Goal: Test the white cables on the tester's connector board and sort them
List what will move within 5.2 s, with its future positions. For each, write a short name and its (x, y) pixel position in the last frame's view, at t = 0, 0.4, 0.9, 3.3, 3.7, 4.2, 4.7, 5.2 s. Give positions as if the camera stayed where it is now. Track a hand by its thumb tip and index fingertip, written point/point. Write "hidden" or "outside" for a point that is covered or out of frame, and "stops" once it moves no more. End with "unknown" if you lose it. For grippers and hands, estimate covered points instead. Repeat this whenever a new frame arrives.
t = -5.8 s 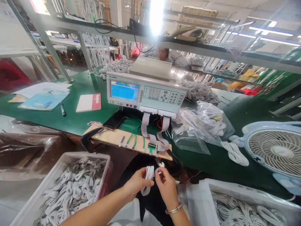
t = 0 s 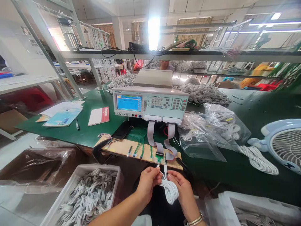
coiled white cable: (170, 190) (168, 188) (163, 178) hidden hidden hidden hidden hidden
coiled white cable: hidden hidden hidden outside (169, 197) (158, 194) (162, 191) (164, 186)
coiled white cable: hidden hidden hidden hidden outside (176, 194) (177, 214) (176, 204)
left hand: (160, 168)/(158, 174) (158, 164)/(160, 172) (158, 159)/(163, 167) outside (169, 188)/(173, 187) (158, 177)/(166, 184) (159, 176)/(157, 168) (160, 172)/(161, 180)
right hand: (169, 175)/(167, 173) (168, 171)/(165, 170) (163, 165)/(161, 169) outside outside/(172, 219) (168, 183)/(166, 177) (168, 177)/(168, 178) (167, 174)/(164, 171)

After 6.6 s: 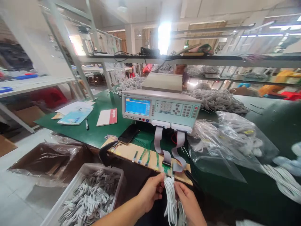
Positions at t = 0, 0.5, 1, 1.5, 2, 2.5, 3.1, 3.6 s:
coiled white cable: (171, 200) (169, 185) hidden hidden hidden hidden hidden hidden
coiled white cable: (182, 214) (173, 211) (164, 208) (157, 205) (177, 225) (174, 200) (171, 196) (171, 198)
left hand: (163, 174)/(165, 183) (165, 172)/(168, 180) (145, 216)/(137, 214) (161, 198)/(164, 202) outside/(177, 224) (167, 189)/(169, 192) (166, 179)/(162, 185) (167, 179)/(163, 185)

